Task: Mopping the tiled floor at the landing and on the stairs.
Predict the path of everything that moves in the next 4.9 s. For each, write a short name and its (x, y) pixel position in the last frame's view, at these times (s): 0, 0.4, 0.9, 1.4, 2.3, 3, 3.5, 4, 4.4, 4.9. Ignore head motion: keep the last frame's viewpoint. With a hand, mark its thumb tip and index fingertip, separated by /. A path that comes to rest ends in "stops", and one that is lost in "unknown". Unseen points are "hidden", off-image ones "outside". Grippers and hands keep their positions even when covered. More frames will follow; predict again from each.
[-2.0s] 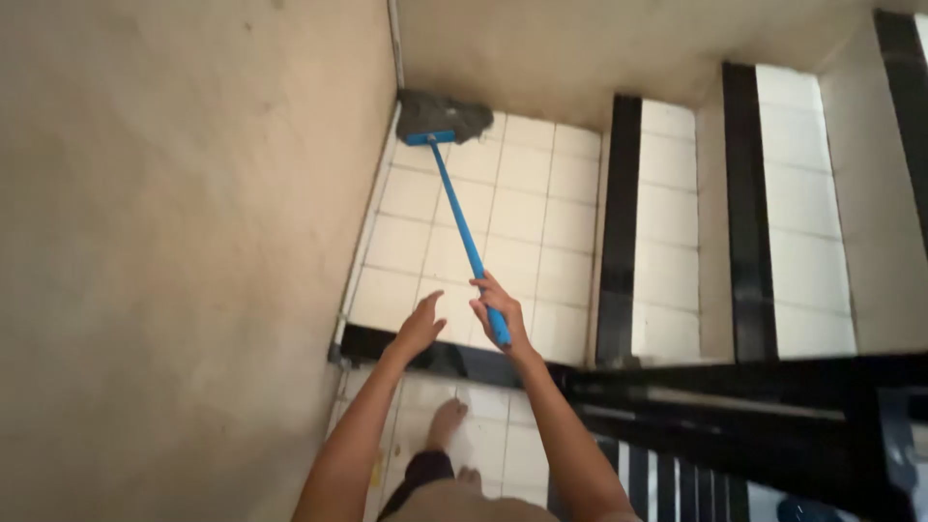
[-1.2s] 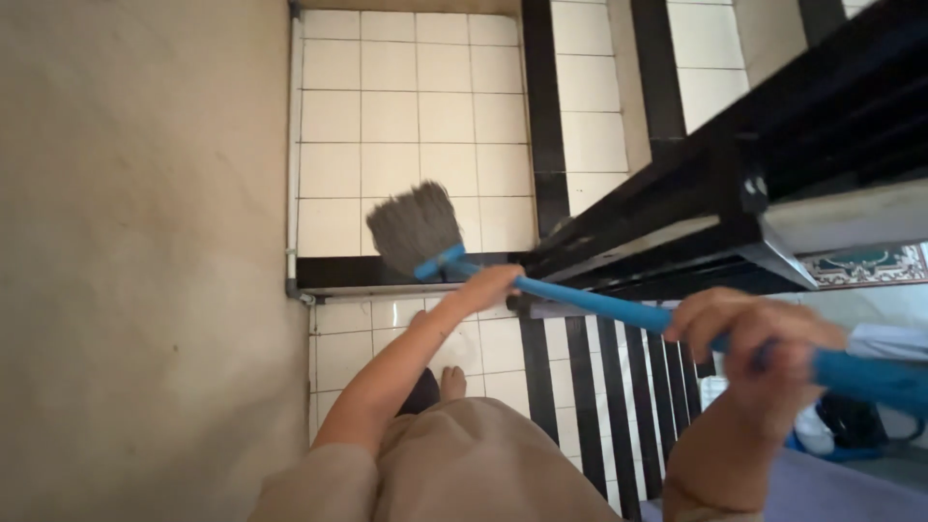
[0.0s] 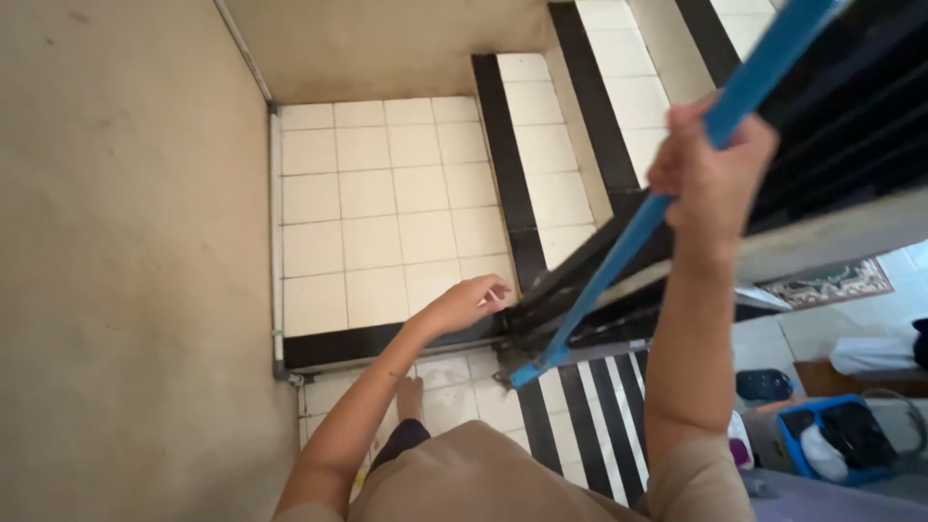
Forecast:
blue-handled mop with grey strings: (606, 273) (605, 293) (491, 164) (475, 231) (420, 105) (409, 58) (422, 31) (437, 53) (445, 95) (364, 96)
left hand: (503, 303)/(507, 292) (468, 282)/(469, 273) (442, 276)/(443, 266) (452, 299)/(452, 289) (444, 223)/(425, 189) (445, 164)/(435, 125) (442, 158)/(430, 121) (463, 157)/(458, 121) (489, 150)/(477, 151) (405, 146)/(398, 132)
right hand: (676, 107)/(683, 138) (808, 57)/(841, 58) (729, 20)/(691, 56) (496, 237)/(498, 247) (442, 152)/(441, 161) (439, 103)/(436, 114) (441, 82)/(438, 86) (469, 102)/(465, 112) (510, 103)/(521, 129) (454, 96)/(455, 117)

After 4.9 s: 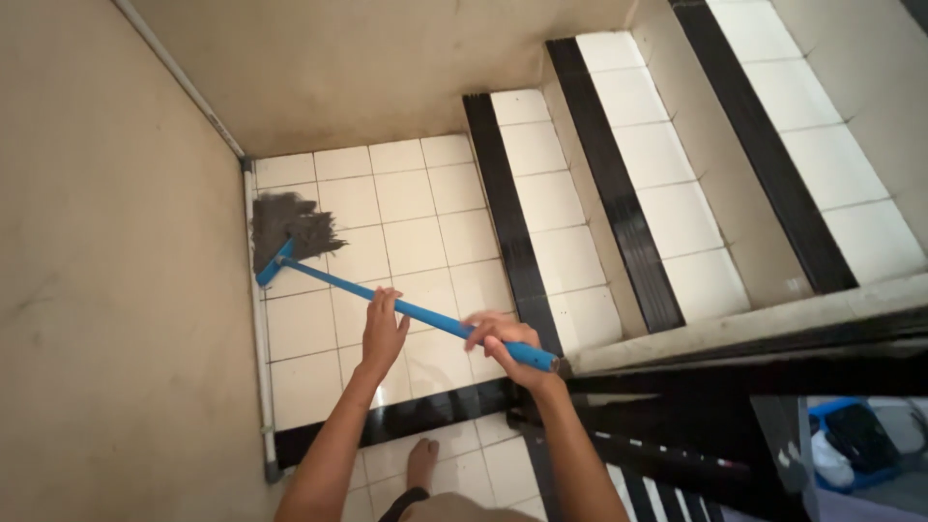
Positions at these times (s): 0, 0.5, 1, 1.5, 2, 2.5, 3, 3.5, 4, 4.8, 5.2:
blue-handled mop with grey strings: (362, 291) (409, 225) (468, 233) (492, 371) (485, 445) (480, 481) outside outside outside outside outside
left hand: (411, 314)/(402, 300) (443, 258)/(434, 233) (472, 275)/(481, 252) (530, 412)/(511, 400) (526, 457)/(512, 450) (519, 475)/(506, 476) outside outside outside outside outside
right hand: (484, 340)/(484, 355) (504, 290)/(503, 294) (498, 346)/(502, 341) outside outside outside outside outside outside unknown

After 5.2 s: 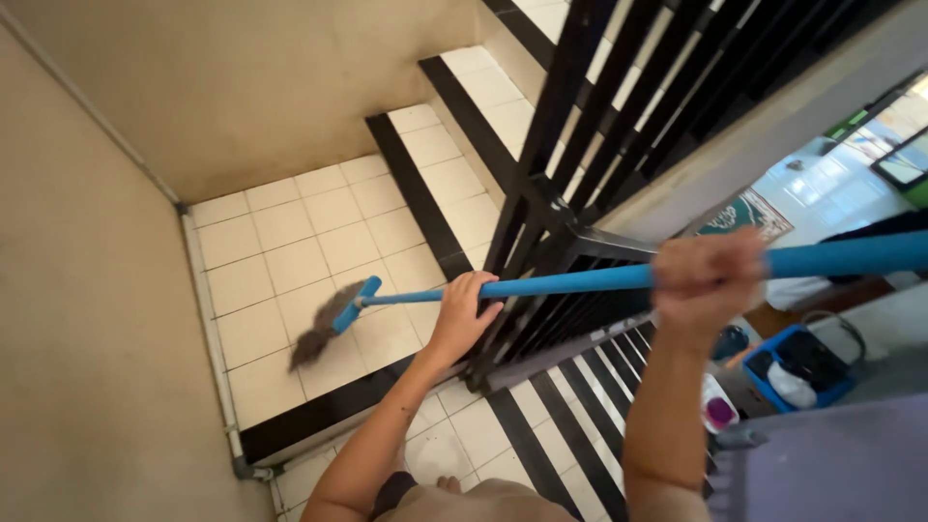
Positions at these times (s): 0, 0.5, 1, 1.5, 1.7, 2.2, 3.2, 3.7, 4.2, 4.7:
blue-handled mop with grey strings: (490, 290) (424, 302) (365, 235) (375, 224) (385, 244) (376, 227) (372, 235) (367, 233) stops
left hand: (504, 307)/(497, 281) (442, 307)/(434, 296) (399, 272)/(389, 245) (410, 266)/(408, 249) (444, 284)/(428, 288) (420, 262)/(416, 264) (420, 270)/(413, 274) (416, 270)/(408, 273) stops
right hand: (753, 255)/(726, 268) (443, 296)/(455, 310) (386, 273)/(393, 281) (394, 260)/(407, 269) (408, 268)/(430, 284) (389, 263)/(404, 275) (381, 263)/(401, 276) (364, 267)/(386, 274) (354, 270)/(380, 274) (362, 263)/(387, 274)

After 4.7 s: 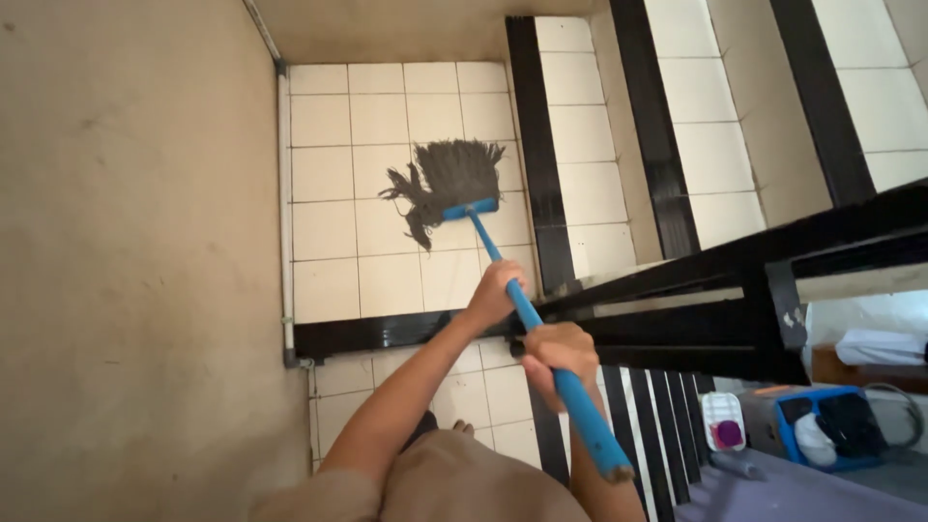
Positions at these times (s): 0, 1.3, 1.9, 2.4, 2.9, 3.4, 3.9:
blue-handled mop with grey strings: (494, 255) (567, 377) outside outside (701, 368) (688, 448) (605, 292)
left hand: (524, 289)/(514, 292) (615, 402)/(606, 385) (626, 516)/(642, 486) (593, 473)/(596, 441) (563, 418)/(565, 387) (595, 409)/(591, 353) (589, 297)/(594, 285)
right hand: (519, 360)/(542, 375) (754, 516)/outside outside outside outside (824, 491)/outside (703, 359)/(692, 370)

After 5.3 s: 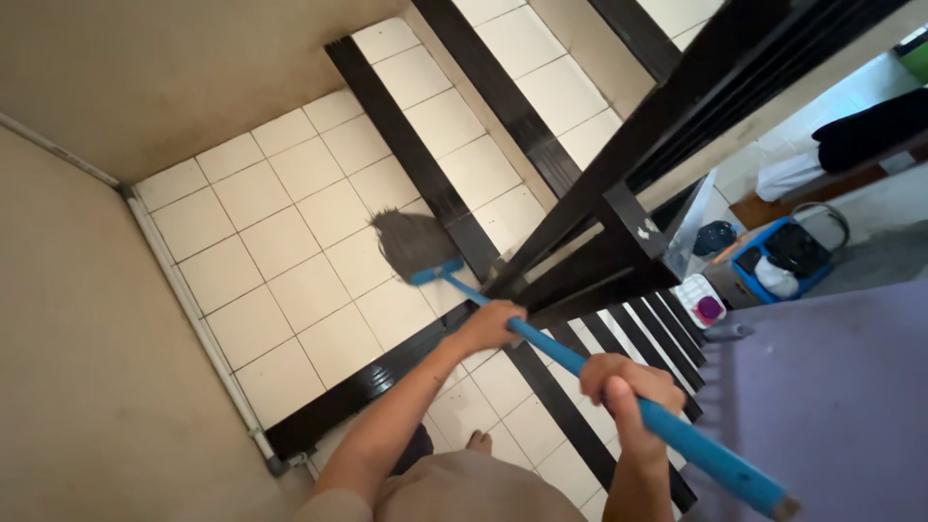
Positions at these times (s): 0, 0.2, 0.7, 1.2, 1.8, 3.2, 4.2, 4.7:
blue-handled mop with grey strings: (516, 325) (524, 332) (431, 213) (399, 144) (513, 324) (677, 368) (446, 101) (375, 46)
left hand: (523, 335)/(514, 329) (526, 344)/(522, 339) (428, 261)/(419, 227) (420, 272)/(409, 240) (498, 327)/(504, 300) (661, 365)/(683, 357) (459, 218)/(453, 176) (409, 197)/(403, 164)
right hand: (613, 375)/(597, 391) (632, 394)/(623, 409) (460, 262)/(459, 266) (445, 200)/(444, 201) (616, 397)/(605, 400) unknown

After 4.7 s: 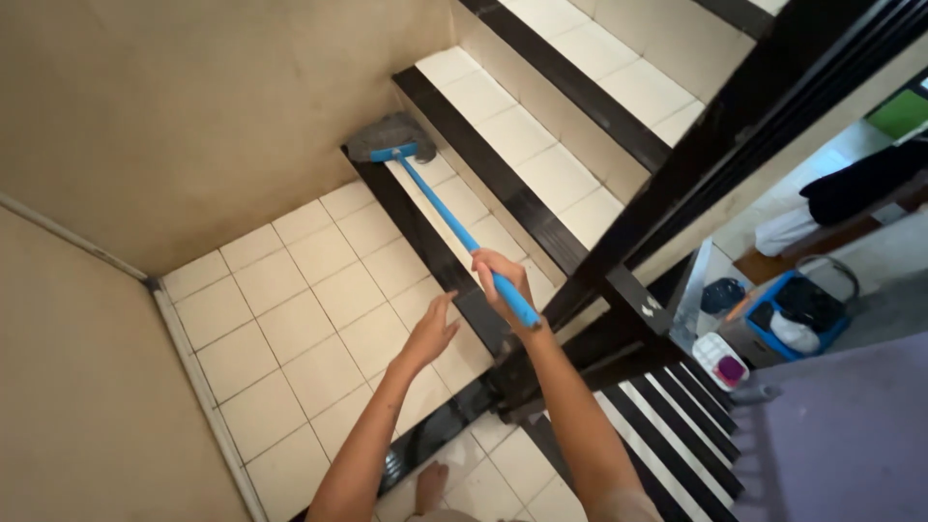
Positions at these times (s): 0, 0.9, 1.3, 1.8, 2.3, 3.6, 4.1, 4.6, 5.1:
blue-handled mop with grey strings: (439, 206) (586, 349) (601, 309) (604, 309) (600, 278) (638, 324) (659, 388) (545, 350) (513, 421)
left hand: (460, 321)/(454, 289) (585, 329)/(576, 328) (599, 292)/(586, 289) (596, 280)/(583, 288) (595, 261)/(584, 262) (631, 302)/(616, 306) (662, 364)/(656, 354) (546, 314)/(530, 314) (535, 405)/(525, 398)
right hand: (480, 260)/(477, 265) (657, 414)/(646, 434) (690, 286)/(677, 334) (768, 195)/(757, 238) (707, 198)/(696, 247) outside/(904, 251) outside (869, 435)/(797, 405) (544, 466)/(564, 464)

